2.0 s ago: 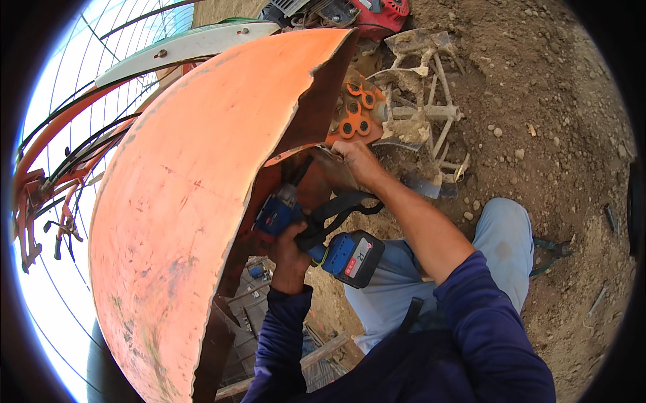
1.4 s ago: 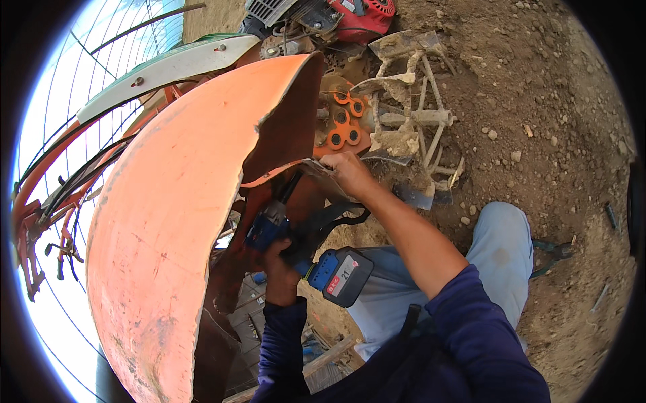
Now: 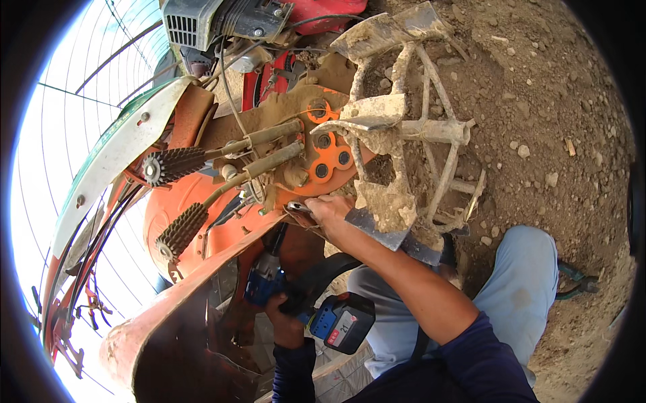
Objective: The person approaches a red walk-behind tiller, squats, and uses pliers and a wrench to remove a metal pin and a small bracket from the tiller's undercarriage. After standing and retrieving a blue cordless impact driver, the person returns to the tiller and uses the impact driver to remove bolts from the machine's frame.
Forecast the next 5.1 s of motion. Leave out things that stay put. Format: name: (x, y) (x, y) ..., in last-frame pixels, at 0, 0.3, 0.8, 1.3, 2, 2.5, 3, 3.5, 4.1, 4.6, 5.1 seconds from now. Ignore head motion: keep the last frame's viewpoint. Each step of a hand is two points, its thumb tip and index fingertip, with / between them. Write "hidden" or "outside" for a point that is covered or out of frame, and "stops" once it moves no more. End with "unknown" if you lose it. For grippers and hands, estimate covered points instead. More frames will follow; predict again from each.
left hand: (286, 302)/(286, 279) (284, 300)/(286, 277) (287, 300)/(289, 276) (284, 296)/(289, 274) (283, 290)/(290, 270) (286, 280)/(291, 264) (282, 278)/(287, 260) (281, 290)/(283, 265) (285, 302)/(283, 279) (290, 301)/(290, 276) (286, 299)/(289, 276)
right hand: (300, 205)/(303, 201) (319, 206)/(315, 202) (310, 207)/(312, 206) (308, 209)/(313, 205) (315, 208)/(314, 204) (315, 204)/(311, 198) (315, 204)/(313, 199) (309, 211)/(308, 203) (309, 216)/(314, 207) (305, 216)/(310, 209) (315, 209)/(315, 209)

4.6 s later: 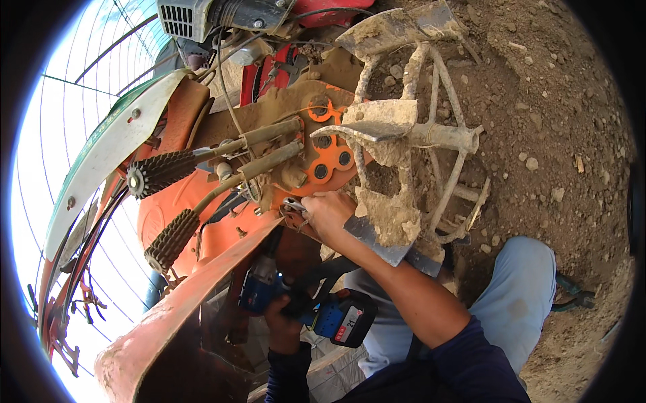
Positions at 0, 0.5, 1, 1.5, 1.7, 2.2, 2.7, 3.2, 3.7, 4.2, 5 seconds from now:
blue cordless impact driver: (301, 307) (300, 307) (298, 308) (297, 310) (295, 314) (297, 311) (297, 309) (293, 311) (303, 307) (291, 312) (300, 294)
silver locking pliers: (299, 208) (301, 210) (299, 209) (299, 209) (299, 209) (301, 209) (299, 209) (297, 208) (300, 208) (298, 207) (307, 188)
left hand: (285, 302)/(286, 276) (281, 300)/(285, 275) (285, 306)/(283, 281) (289, 307)/(280, 283) (287, 310)/(276, 286) (284, 302)/(279, 280) (283, 302)/(280, 281) (274, 302)/(273, 278) (286, 304)/(285, 278) (276, 304)/(274, 279) (285, 280)/(290, 263)
right hand: (303, 216)/(308, 209) (313, 209)/(313, 209) (301, 222)/(312, 212) (304, 218)/(312, 208) (304, 221)/(311, 211) (302, 221)/(309, 209) (299, 220)/(305, 208) (304, 216)/(307, 208) (295, 219)/(302, 209) (296, 217)/(304, 209) (318, 193)/(309, 190)

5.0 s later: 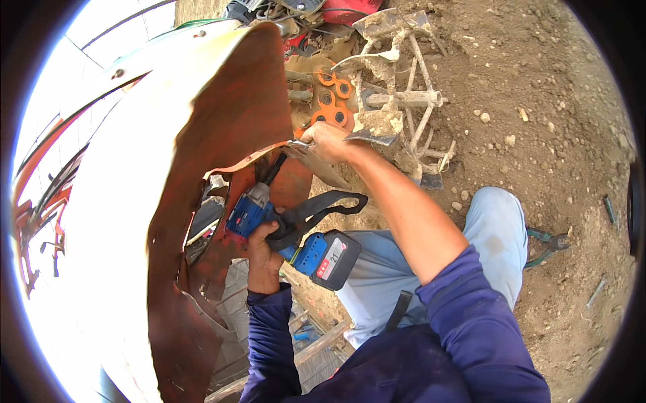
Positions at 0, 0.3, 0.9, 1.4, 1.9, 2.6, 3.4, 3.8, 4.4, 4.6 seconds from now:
blue cordless impact driver: (285, 241) (290, 232) (291, 234) (290, 233) (289, 234) (279, 246) (274, 256) stops
silver locking pliers: (303, 144) (309, 137) (311, 138) (312, 139) (311, 138) (303, 150) (297, 161) (296, 156) stops
left hand: (272, 224)/(278, 210) (276, 215)/(279, 204) (277, 213)/(278, 203) (277, 212)/(276, 201) (277, 212)/(277, 201) (266, 228)/(269, 212) (260, 238)/(268, 221) (260, 241)/(265, 226) stops
right hand: (312, 149)/(304, 147) (317, 144)/(304, 145) (311, 145)/(309, 144) (316, 142)/(304, 142) (313, 144)/(308, 146) (311, 158)/(311, 152) (306, 166)/(310, 164) (302, 163)/(307, 158) (309, 160)/(309, 157) (305, 156)/(308, 151)

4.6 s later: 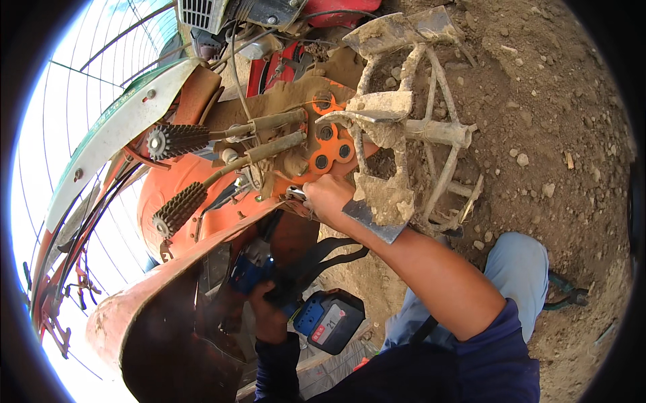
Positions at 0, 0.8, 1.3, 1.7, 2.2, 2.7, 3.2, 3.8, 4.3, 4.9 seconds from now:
left hand: (272, 291)/(274, 269) (273, 287)/(283, 267) (272, 288)/(284, 266) (266, 283)/(286, 265) stops

